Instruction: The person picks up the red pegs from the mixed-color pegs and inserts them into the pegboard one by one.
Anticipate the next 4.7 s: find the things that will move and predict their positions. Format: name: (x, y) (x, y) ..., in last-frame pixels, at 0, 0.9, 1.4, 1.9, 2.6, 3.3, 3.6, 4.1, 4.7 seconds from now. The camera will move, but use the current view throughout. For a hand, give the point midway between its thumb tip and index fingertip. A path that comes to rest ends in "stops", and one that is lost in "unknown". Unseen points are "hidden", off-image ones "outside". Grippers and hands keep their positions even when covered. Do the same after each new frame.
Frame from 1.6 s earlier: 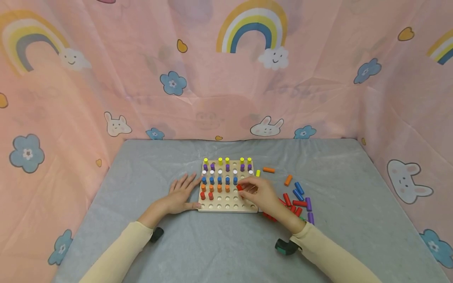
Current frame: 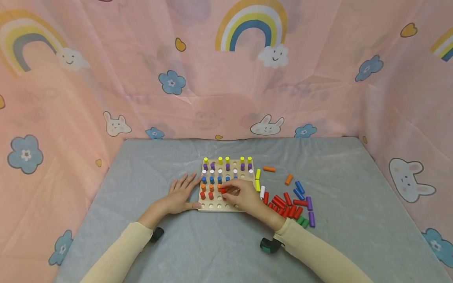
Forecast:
right hand: (227, 191) (224, 192) (223, 193) (223, 193) (223, 194) (224, 193) (228, 190) (246, 185) (274, 182)

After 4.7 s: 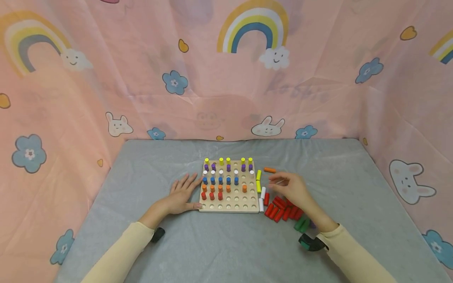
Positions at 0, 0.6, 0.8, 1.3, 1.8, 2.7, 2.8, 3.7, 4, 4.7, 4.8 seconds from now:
red peg: (288, 199) (288, 199) (288, 199) (287, 198) (285, 196) (282, 194) (282, 193) (272, 188) (269, 188) (257, 190) (256, 190)
right hand: (275, 182) (290, 187) (291, 190) (290, 195) (289, 197) (288, 194) (287, 193) (277, 188) (274, 188) (262, 191) (261, 191)

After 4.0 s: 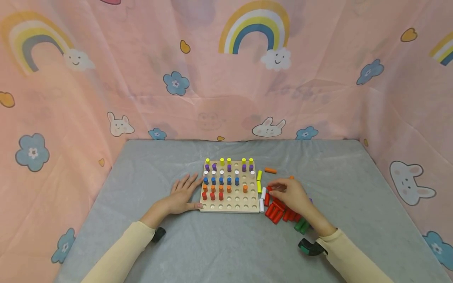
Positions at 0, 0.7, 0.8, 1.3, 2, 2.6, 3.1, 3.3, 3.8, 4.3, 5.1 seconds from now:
red peg: (270, 189) (258, 190) (257, 190) (250, 190) (243, 189) (238, 190) (233, 192) (232, 192) (230, 193) stops
right hand: (274, 189) (263, 191) (261, 191) (255, 191) (247, 191) (242, 191) (237, 193) (236, 193) (235, 194) (235, 195) (240, 194)

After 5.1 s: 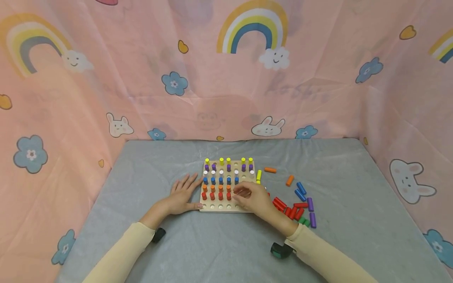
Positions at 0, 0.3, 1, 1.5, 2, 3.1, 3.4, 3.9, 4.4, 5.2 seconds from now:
red peg: (280, 203) (280, 203) (280, 203) (280, 203) (279, 202) (276, 200) (275, 199) (271, 194) (265, 191) (253, 191)
right hand: (239, 194) (249, 191) (274, 186) (282, 192) (283, 197) (281, 199) (280, 197) (276, 195) (270, 192) (258, 192)

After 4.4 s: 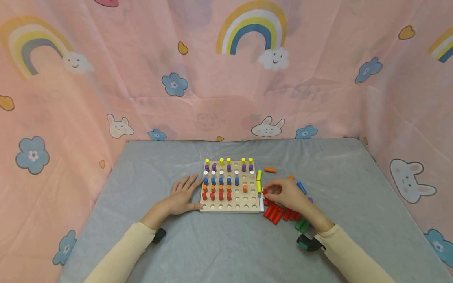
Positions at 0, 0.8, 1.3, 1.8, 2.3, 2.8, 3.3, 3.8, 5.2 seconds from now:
red peg: (265, 191) (254, 191) (249, 191) (245, 190) (243, 191) (239, 192) (237, 192) (237, 193) (237, 196)
right hand: (270, 192) (258, 192) (254, 192) (250, 191) (248, 192) (244, 193) (242, 193) (242, 194) (253, 187)

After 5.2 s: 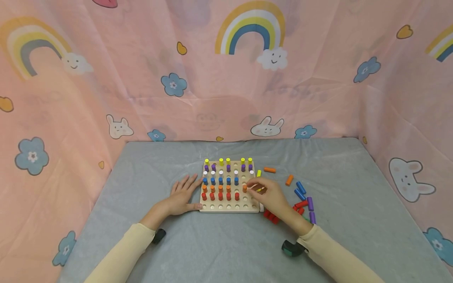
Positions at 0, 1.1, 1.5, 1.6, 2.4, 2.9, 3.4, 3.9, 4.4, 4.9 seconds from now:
right hand: (253, 187) (274, 189) (272, 192) (272, 192) (271, 195) (272, 195) (271, 196) (271, 196) (270, 196) (267, 193)

